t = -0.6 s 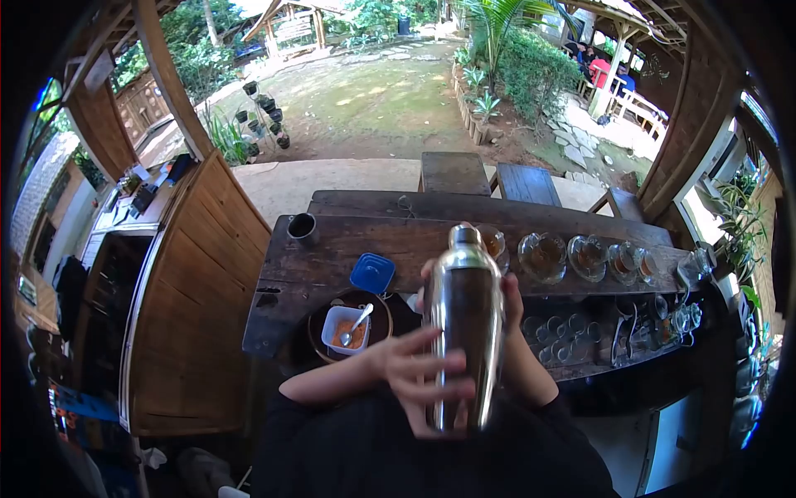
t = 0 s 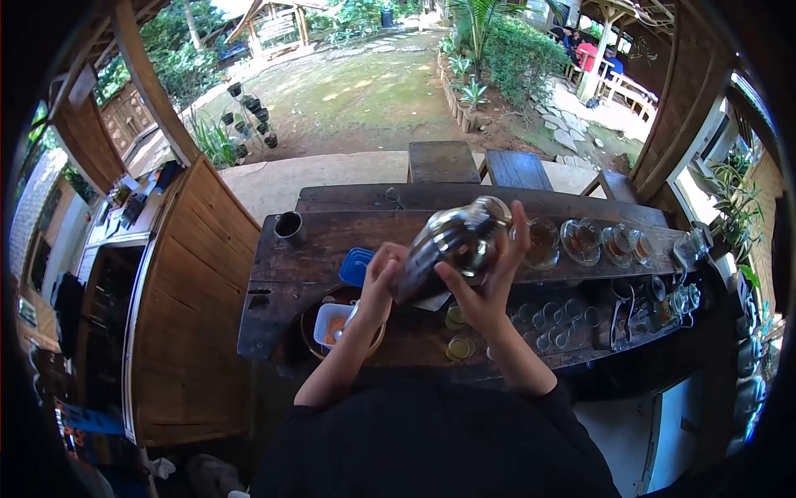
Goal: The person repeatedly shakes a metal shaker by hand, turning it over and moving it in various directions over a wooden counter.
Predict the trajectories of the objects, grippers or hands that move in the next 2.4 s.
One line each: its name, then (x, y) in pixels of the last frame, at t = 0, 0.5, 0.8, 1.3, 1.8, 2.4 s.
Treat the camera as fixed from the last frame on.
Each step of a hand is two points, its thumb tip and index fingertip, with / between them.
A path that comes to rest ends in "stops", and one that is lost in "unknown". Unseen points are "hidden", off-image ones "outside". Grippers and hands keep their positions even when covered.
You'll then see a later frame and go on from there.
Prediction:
stainless steel cocktail shaker: (448, 249) (423, 282) (399, 275) (400, 280) (411, 301) (375, 266)
left hand: (391, 262)/(405, 250) (388, 292)/(415, 267) (369, 290)/(399, 265) (435, 327)/(326, 297) (431, 318)/(396, 332) (398, 304)/(355, 288)
right hand: (445, 265)/(517, 207) (399, 321)/(460, 248) (413, 315)/(437, 251) (430, 301)/(438, 241) (447, 238)/(415, 234) (432, 232)/(403, 216)

